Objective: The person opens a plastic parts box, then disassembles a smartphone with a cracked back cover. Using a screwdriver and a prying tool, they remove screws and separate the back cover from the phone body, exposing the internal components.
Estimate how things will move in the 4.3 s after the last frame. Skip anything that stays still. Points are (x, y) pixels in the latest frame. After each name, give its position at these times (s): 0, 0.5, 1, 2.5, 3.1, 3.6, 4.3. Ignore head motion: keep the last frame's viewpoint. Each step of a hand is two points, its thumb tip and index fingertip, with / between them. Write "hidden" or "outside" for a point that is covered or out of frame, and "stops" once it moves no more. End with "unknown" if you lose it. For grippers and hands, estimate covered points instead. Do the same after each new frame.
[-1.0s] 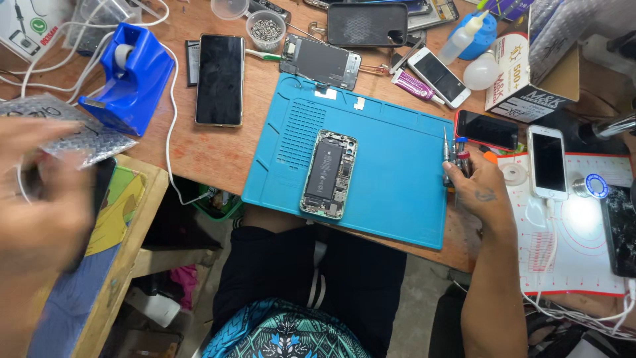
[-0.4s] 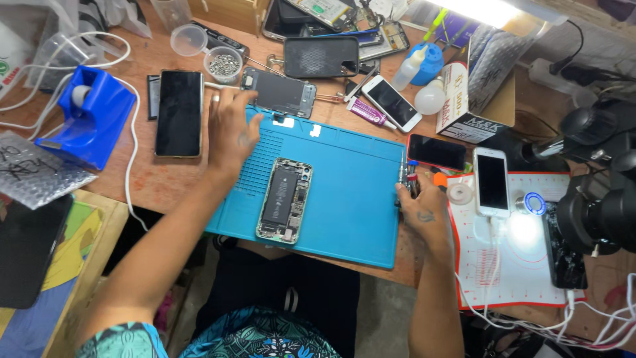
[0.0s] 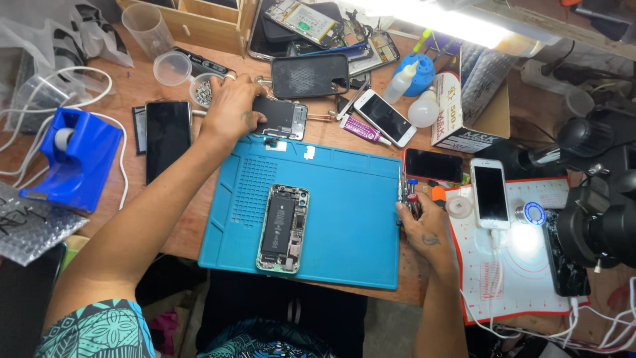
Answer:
phone screen assembly: (278, 117) (302, 78) (314, 72) (297, 91) stops
black pen-shaped electric tool: (203, 63) (203, 63) (203, 63) (197, 56) (190, 50) (182, 41) (169, 26)
left hand: (263, 121)/(263, 97) (291, 59)/(286, 55) (310, 50)/(306, 48) (266, 97)/(270, 78) (237, 94)/(246, 96) (213, 32)/(221, 35) outside

